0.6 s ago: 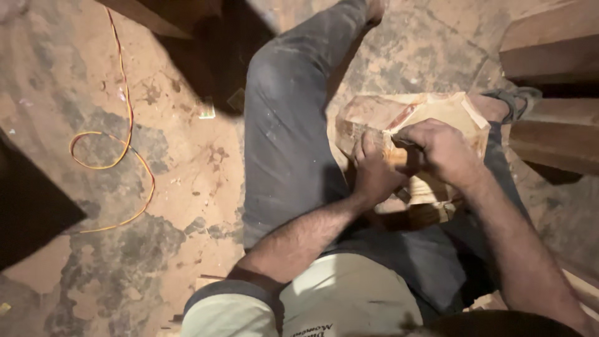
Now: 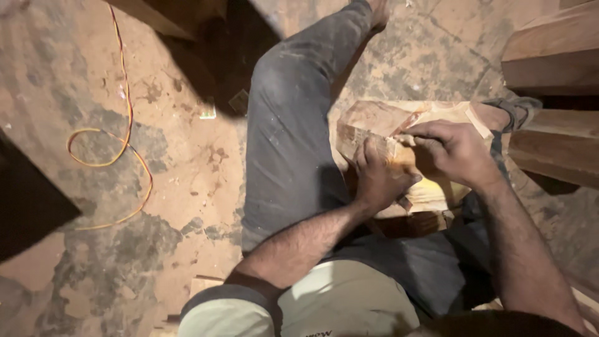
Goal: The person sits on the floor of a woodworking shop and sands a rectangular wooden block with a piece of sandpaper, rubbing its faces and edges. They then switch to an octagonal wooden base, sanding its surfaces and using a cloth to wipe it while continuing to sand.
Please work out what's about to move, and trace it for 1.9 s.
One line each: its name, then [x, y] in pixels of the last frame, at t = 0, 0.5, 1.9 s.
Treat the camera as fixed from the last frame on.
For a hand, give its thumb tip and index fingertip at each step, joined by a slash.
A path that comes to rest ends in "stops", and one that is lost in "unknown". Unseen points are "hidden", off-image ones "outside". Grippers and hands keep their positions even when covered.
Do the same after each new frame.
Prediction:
piece of sandpaper: [408, 139] [424, 132] [442, 132]
left hand: [417, 180]/[369, 138] [417, 180]/[374, 140] [408, 171]/[363, 127]
right hand: [423, 142]/[407, 129] [448, 136]/[428, 123] [450, 136]/[437, 122]

